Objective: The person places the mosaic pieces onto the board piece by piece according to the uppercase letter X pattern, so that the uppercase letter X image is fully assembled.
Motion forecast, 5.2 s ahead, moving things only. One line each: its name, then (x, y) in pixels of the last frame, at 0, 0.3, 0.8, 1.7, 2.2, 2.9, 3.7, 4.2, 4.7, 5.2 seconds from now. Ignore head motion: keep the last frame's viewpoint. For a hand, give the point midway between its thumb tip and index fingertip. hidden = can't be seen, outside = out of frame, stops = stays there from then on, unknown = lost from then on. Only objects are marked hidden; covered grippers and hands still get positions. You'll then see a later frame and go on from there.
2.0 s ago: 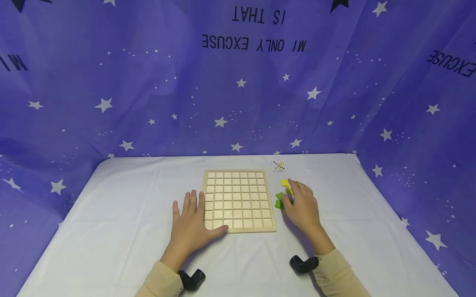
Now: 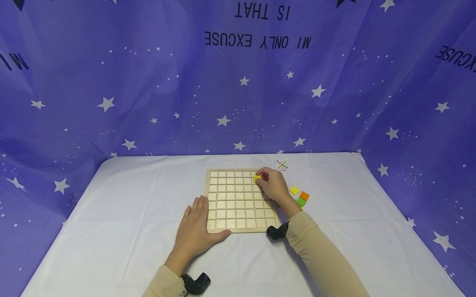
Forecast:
yellow square tile: (295, 191) (295, 191) (295, 191) (293, 189) (275, 183) (248, 186) stops
orange square tile: (305, 196) (305, 196) (305, 196) (305, 196) (305, 196) (305, 196) (305, 196) (304, 195) (303, 194) (275, 191)
right hand: (254, 178) (253, 180) (261, 181) (290, 190) (272, 184) (244, 187) (253, 190) (300, 191) (302, 194) (274, 189)

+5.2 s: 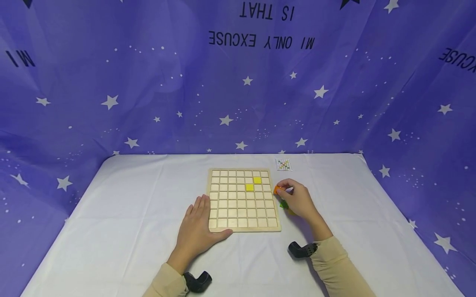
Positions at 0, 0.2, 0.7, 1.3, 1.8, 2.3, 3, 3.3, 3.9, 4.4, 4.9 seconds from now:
orange square tile: (277, 191) (262, 192) (242, 194) stops
yellow square tile: (293, 210) (293, 210) (293, 210) (293, 210) (293, 209) (293, 207) (293, 210) (293, 210) (293, 211) (282, 205) (246, 202)
right hand: (276, 189) (260, 191) (238, 194) (237, 197) (258, 200) (289, 207) (291, 213) (292, 214) (291, 214) (279, 207) (243, 206)

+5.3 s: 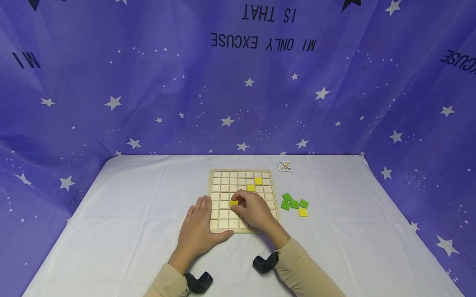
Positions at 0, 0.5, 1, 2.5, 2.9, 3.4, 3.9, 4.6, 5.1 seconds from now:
yellow square tile: (303, 212) (303, 212) (303, 212) (303, 214) (298, 213) (270, 210) (236, 207) (223, 210) (223, 212)
right hand: (230, 206) (230, 206) (231, 210) (300, 218) (295, 216) (267, 212) (233, 211) (219, 213) (220, 215)

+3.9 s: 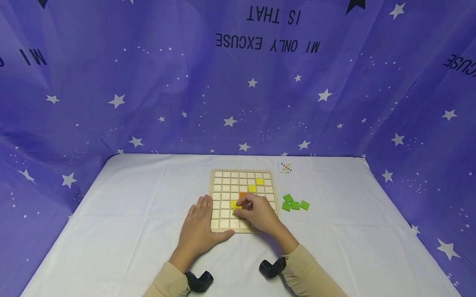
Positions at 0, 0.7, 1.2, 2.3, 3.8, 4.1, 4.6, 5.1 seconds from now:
yellow square tile: (238, 207) (225, 210) (224, 212) stops
green square tile: (288, 198) (288, 198) (288, 198) (288, 198) (284, 192) (265, 186) (237, 182) (227, 178)
right hand: (234, 211) (221, 212) (221, 215) (258, 202) (280, 192) (261, 187) (233, 184) (223, 180)

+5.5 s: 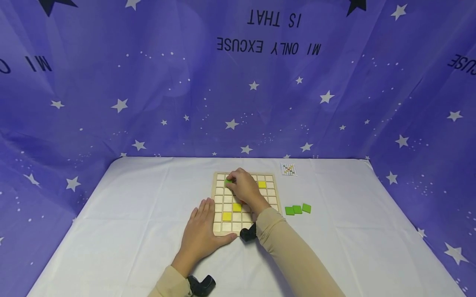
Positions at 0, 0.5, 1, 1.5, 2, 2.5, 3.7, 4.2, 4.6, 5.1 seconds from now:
green square tile: (306, 208) (306, 208) (306, 208) (308, 208) (309, 208) (308, 206) (238, 190) stops
right hand: (225, 183) (227, 185) (254, 186) (293, 201) (306, 206) (306, 207) (235, 190) (233, 191) (238, 191) (273, 194)

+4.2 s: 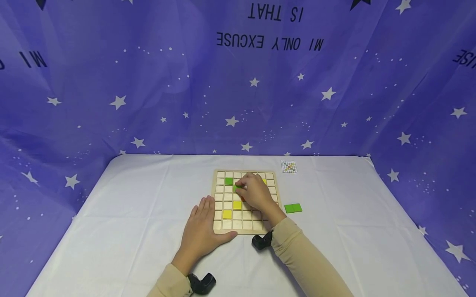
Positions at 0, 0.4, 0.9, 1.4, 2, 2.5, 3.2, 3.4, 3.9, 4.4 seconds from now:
green square tile: (289, 209) (289, 209) (289, 208) (288, 208) (278, 202) (257, 205) stops
right hand: (234, 189) (238, 189) (273, 192) (287, 208) (276, 202) (256, 205) (253, 207) (254, 209) (285, 204) (298, 210)

